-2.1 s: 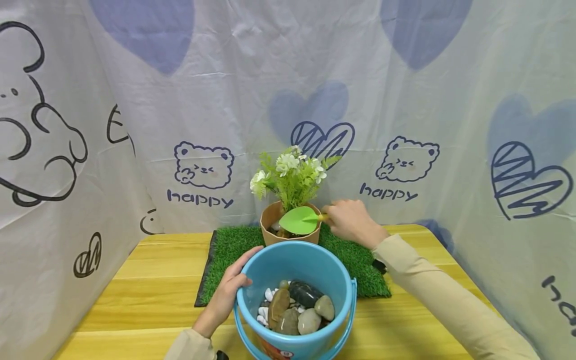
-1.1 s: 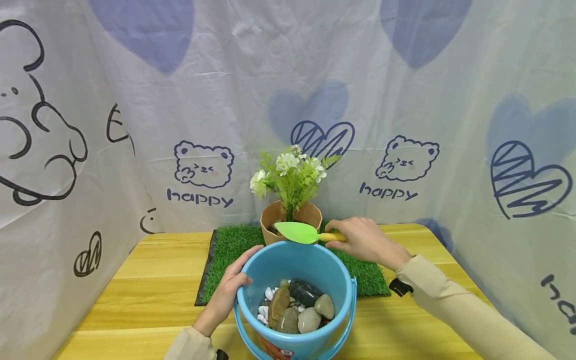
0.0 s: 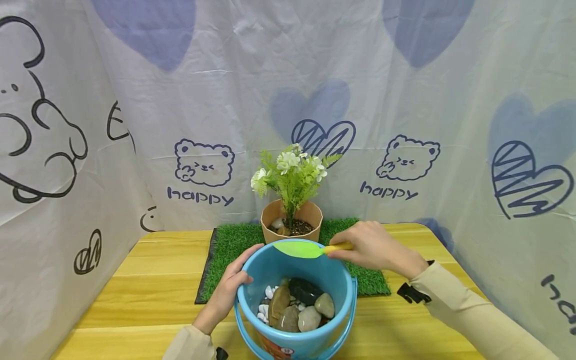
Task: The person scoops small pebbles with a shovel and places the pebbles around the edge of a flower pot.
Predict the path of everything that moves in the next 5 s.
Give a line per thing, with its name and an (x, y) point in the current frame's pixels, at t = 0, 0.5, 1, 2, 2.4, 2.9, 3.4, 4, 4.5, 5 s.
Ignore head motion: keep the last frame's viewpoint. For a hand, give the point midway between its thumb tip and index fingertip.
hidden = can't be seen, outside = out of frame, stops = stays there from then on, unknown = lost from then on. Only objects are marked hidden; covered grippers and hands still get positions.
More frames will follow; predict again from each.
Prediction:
green toy shovel with yellow handle: (308, 250) (311, 256) (312, 277) (327, 292) (327, 296) (320, 285) (328, 293) (329, 293) (329, 293) (319, 290)
rounded gray-beige pebble: (325, 305) (325, 305) (325, 305) (325, 305) (325, 305) (325, 305) (325, 305) (315, 299) (308, 295) (296, 297)
right hand: (324, 251) (330, 256) (326, 270) (334, 268) (328, 271) (323, 263) (329, 266) (323, 268) (324, 271) (328, 274)

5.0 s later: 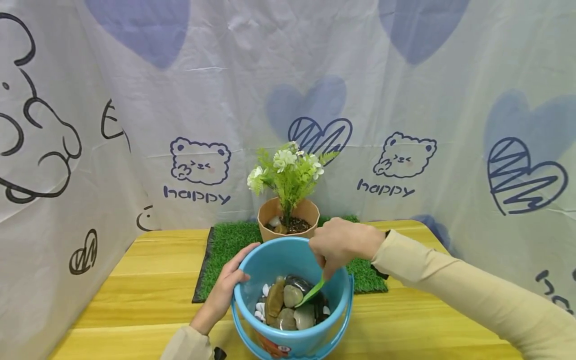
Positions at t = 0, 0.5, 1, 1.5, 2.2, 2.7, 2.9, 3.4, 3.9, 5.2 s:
green toy shovel with yellow handle: (316, 288) (305, 288) (304, 286) (300, 280) (297, 278) (292, 277) (292, 276) (291, 275) (290, 275) (300, 270)
rounded gray-beige pebble: (292, 295) (285, 291) (282, 292) (276, 283) (268, 285) (266, 280) (265, 279) (263, 277) (263, 275) (271, 267)
right hand: (325, 272) (319, 276) (320, 274) (318, 269) (314, 270) (308, 270) (307, 270) (307, 271) (306, 270) (315, 267)

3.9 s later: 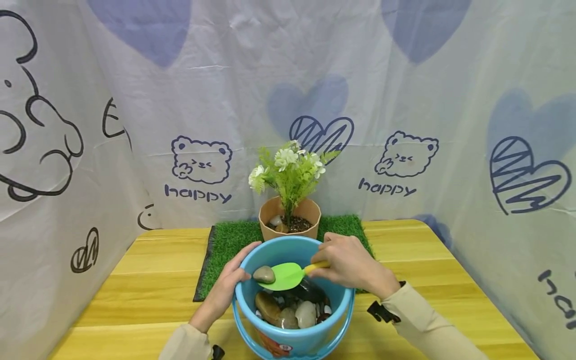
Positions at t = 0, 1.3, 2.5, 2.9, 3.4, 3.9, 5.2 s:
green toy shovel with yellow handle: (292, 274) (301, 269) (315, 223) (318, 219) (319, 213) (312, 210) (319, 217)
rounded gray-beige pebble: (264, 274) (272, 266) (296, 212) (303, 211) (307, 207) (305, 205) (301, 215)
right hand: (307, 269) (317, 266) (326, 228) (329, 228) (329, 216) (319, 207) (330, 220)

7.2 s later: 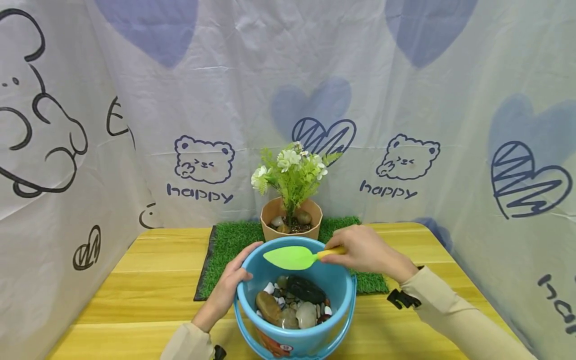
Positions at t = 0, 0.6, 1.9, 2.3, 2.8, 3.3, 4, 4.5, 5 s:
green toy shovel with yellow handle: (300, 258) (296, 273) (299, 287) (298, 287) (295, 285) (288, 295) (287, 278) (293, 273) (302, 267)
long brown pebble: (268, 307) (268, 307) (268, 307) (268, 307) (268, 307) (267, 310) (258, 292) (263, 285) (270, 273)
right hand: (319, 256) (315, 266) (313, 273) (314, 271) (306, 265) (297, 277) (302, 265) (308, 263) (318, 258)

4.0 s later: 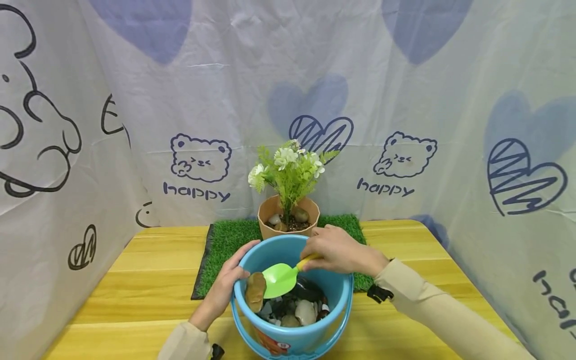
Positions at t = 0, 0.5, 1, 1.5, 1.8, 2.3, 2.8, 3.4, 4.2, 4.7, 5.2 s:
green toy shovel with yellow handle: (284, 277) (290, 271) (299, 265) (311, 253) (316, 244) (321, 233) (326, 221) (329, 222) (324, 219) (324, 221) (314, 224)
long brown pebble: (256, 291) (260, 283) (268, 272) (281, 256) (288, 245) (294, 228) (301, 215) (304, 214) (301, 227) stops
right hand: (299, 263) (305, 262) (315, 256) (326, 249) (332, 241) (335, 234) (338, 224) (339, 224) (338, 222) (337, 225) (329, 228)

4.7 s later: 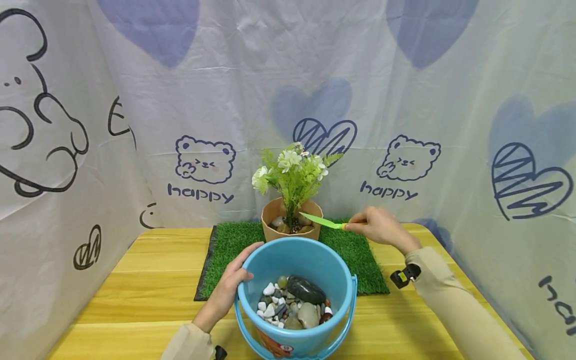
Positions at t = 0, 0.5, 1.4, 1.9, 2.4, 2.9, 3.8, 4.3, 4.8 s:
green toy shovel with yellow handle: (328, 223) (317, 226) (298, 253) (299, 269) (304, 283) (299, 280) (294, 276) (291, 276) (289, 276)
small olive-green pebble: (284, 282) (284, 282) (284, 282) (284, 282) (284, 282) (282, 281) (267, 280) (264, 278) (262, 277)
right hand: (340, 227) (332, 230) (316, 252) (318, 264) (320, 269) (309, 265) stops

